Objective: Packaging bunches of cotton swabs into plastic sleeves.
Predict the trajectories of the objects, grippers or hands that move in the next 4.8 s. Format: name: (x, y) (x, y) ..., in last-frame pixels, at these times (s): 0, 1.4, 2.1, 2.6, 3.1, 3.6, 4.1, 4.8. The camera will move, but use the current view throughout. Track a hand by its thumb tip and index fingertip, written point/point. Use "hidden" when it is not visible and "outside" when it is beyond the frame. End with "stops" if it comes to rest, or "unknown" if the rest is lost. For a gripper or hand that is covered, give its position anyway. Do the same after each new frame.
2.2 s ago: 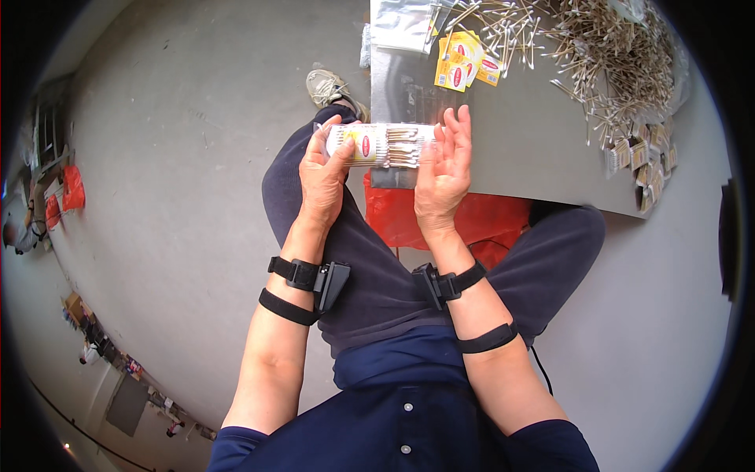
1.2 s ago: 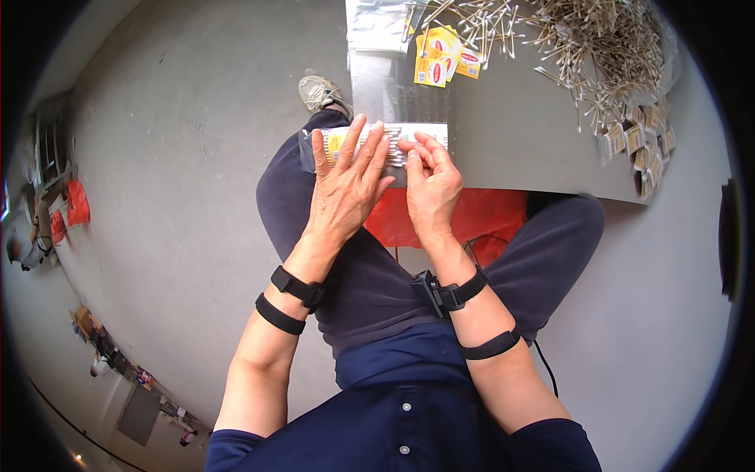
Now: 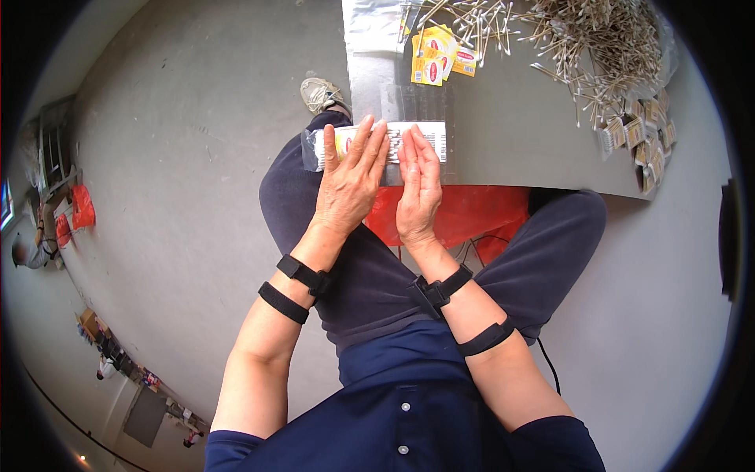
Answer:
bunch of wooden cotton swabs: (388, 145) (386, 143) (380, 144) (369, 152) hidden hidden hidden hidden
left hand: (368, 169)/(384, 138) (312, 133)/(327, 136) (308, 135)/(335, 123) (298, 137)/(329, 123) (312, 132)/(335, 126) (321, 130)/(335, 123) (323, 139)/(324, 128) (338, 140)/(334, 130)
right hand: (415, 160)/(416, 132) (395, 155)/(421, 122) (419, 133)/(415, 103) (419, 143)/(415, 116) (392, 148)/(382, 129) (392, 139)/(380, 123) (397, 134)/(386, 120) (392, 119)/(387, 101)

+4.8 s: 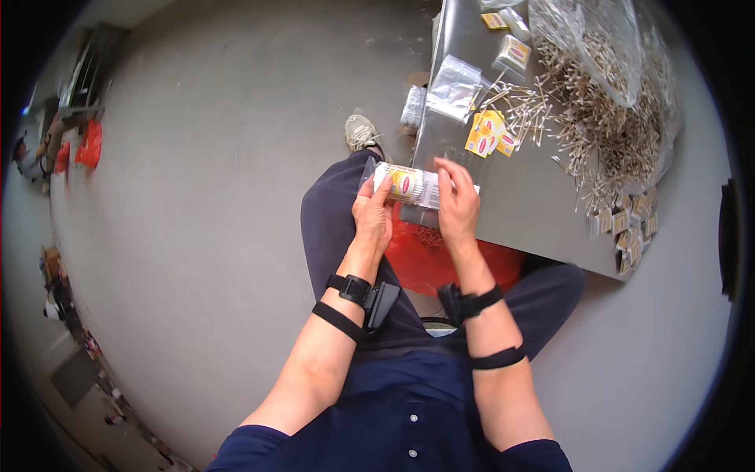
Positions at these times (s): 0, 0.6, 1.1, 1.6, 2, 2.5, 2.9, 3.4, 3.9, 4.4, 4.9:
left hand: (388, 176)/(384, 167) (386, 185)/(388, 182) (383, 185)/(387, 183) (391, 183)/(388, 172) (388, 172)/(385, 161) (388, 172)/(389, 162) stops
right hand: (440, 172)/(439, 157) (391, 173)/(384, 158) (390, 176)/(396, 171) (394, 180)/(406, 175) (401, 173)/(406, 159) (448, 188)/(431, 177) (444, 185)/(428, 174) (448, 185)/(427, 191) (443, 183)/(423, 190) (451, 179)/(429, 193) (451, 172)/(425, 179)

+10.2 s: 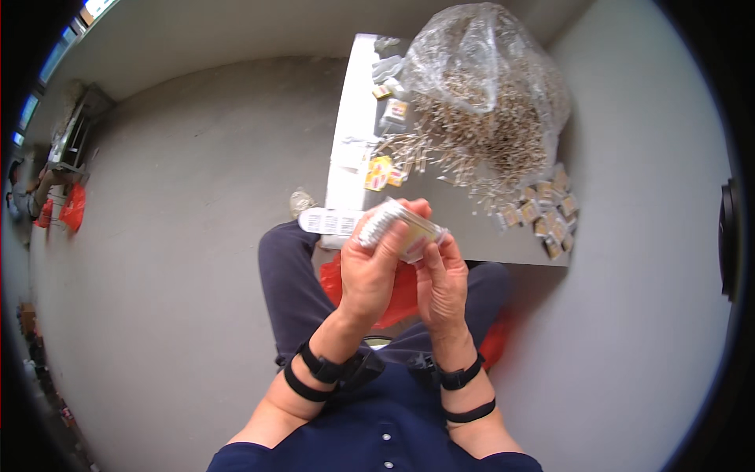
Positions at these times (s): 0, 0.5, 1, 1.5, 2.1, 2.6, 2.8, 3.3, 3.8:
clear plastic swab sleeve with yellow label: (402, 231) (493, 317) (420, 243) (419, 222) (424, 217) stops
left hand: (398, 224)/(406, 201) (507, 324)/(523, 292) (404, 233)/(411, 220) (411, 218)/(399, 190) (417, 219)/(418, 212) (422, 218)/(421, 212) (422, 220)/(422, 215) (424, 216)/(424, 211) (424, 218)/(426, 210)

